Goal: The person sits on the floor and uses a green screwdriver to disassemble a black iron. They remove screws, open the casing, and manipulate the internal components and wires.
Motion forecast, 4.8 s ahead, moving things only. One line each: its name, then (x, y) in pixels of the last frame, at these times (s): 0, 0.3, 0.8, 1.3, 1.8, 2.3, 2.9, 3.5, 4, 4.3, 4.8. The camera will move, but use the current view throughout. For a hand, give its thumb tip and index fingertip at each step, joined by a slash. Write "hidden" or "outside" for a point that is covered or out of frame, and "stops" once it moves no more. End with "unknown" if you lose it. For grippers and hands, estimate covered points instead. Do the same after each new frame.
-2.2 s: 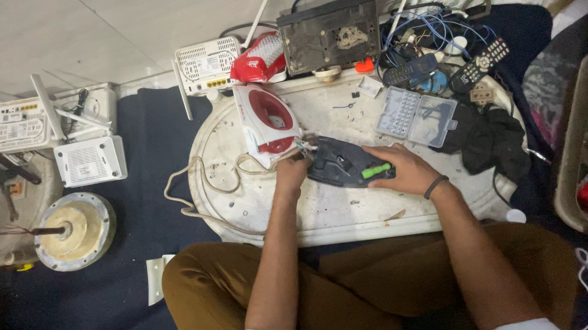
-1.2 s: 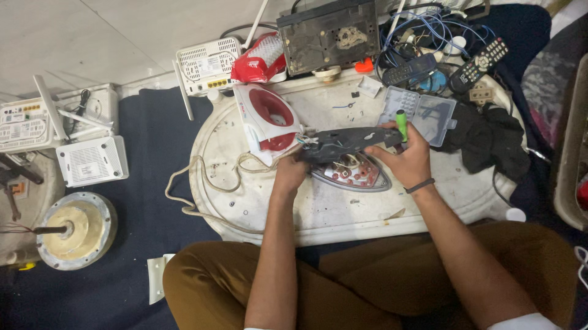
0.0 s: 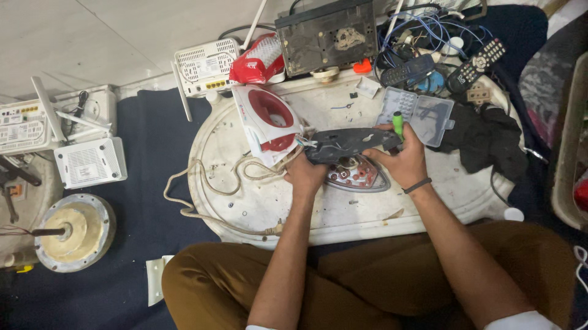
green screwdriver: (398, 126) (393, 131) (373, 157) (368, 162) (366, 162) (365, 163) (361, 161) (359, 159) (362, 157) (392, 143) (386, 160)
dark grey iron base cover: (350, 144) (351, 149) (344, 163) stops
left hand: (331, 160)/(308, 140) (328, 167)/(308, 142) (315, 176)/(310, 145) (320, 158)/(309, 142) (320, 156)/(309, 144) (320, 156)/(309, 147) (321, 150)/(308, 150) (320, 151)/(304, 153) (355, 166)/(350, 138) (357, 174)/(353, 146) (360, 177)/(354, 146)
right hand: (365, 153)/(382, 131) (369, 163)/(380, 136) (366, 187)/(365, 164) (364, 191)/(360, 155) (363, 193)/(355, 157) (362, 192)/(354, 157) (357, 198)/(350, 148) (355, 197)/(350, 146) (359, 192)/(354, 145) (381, 165)/(378, 154) (377, 174)/(385, 174)

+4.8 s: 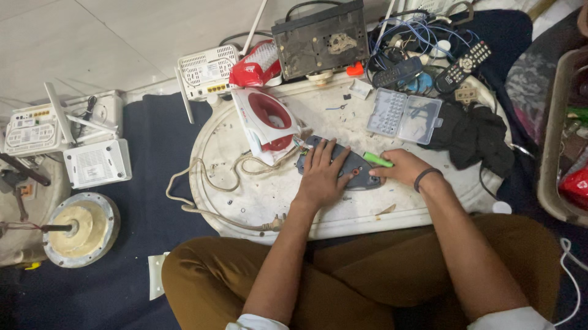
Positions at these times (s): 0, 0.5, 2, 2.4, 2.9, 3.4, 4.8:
green screwdriver: (379, 160) (377, 167) (376, 166) (355, 148) (354, 152) (349, 155) (344, 167)
left hand: (353, 176)/(347, 146) (353, 186)/(348, 149) (353, 192)/(350, 153) (351, 192)/(346, 150) (346, 176)/(341, 148) (349, 182)/(335, 143) (349, 185)/(338, 145)
right hand: (371, 174)/(379, 173) (373, 181)/(377, 180) (376, 184)/(378, 177) (360, 169)/(356, 148) (349, 165)/(352, 153) (352, 166)/(349, 153) (344, 169)/(344, 162)

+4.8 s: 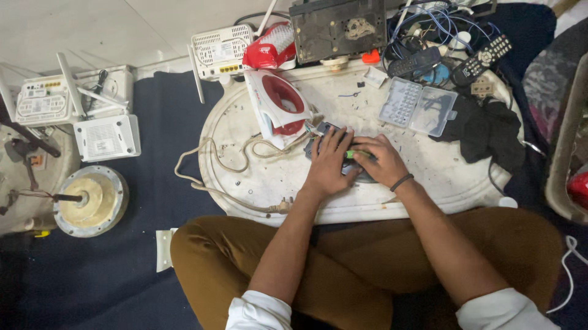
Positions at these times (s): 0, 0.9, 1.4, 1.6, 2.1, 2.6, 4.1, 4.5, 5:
green screwdriver: (355, 154) (359, 188) (372, 172) (391, 157) (387, 161) (389, 165) (386, 160) stops
left hand: (358, 173)/(350, 131) (327, 161)/(337, 150) (345, 168)/(351, 154) (359, 184)/(365, 158) (364, 184)/(371, 162) (368, 188)/(373, 161) (370, 187)/(373, 162) (372, 182)/(373, 165) (369, 184)/(370, 167)
right hand: (355, 156)/(355, 149) (358, 186)/(355, 184) (367, 178)/(364, 170) (381, 167)/(381, 159) (381, 174)/(383, 165) (383, 174)/(388, 168) (383, 173)/(391, 168) (382, 173)/(386, 167) (382, 176)/(390, 169)

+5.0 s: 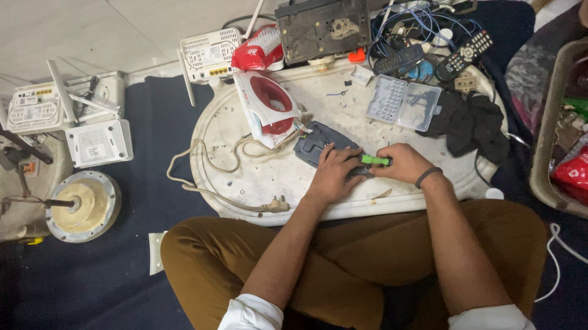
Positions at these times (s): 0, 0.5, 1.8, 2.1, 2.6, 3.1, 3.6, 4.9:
green screwdriver: (376, 160) (376, 157) (391, 137) (390, 137) (383, 144) stops
left hand: (362, 180)/(362, 164) (362, 181)/(364, 164) (363, 180)/(365, 163) (364, 180)/(366, 163) (364, 180)/(364, 162) (372, 171)/(370, 161) (370, 168)/(372, 159) (365, 170)/(371, 163)
right hand: (374, 173)/(382, 166) (373, 174)/(380, 165) (376, 149)/(376, 151) (375, 151)/(375, 152) (366, 156)/(376, 153) (361, 157)/(377, 153) (374, 156)/(370, 146) (374, 159)/(376, 154)

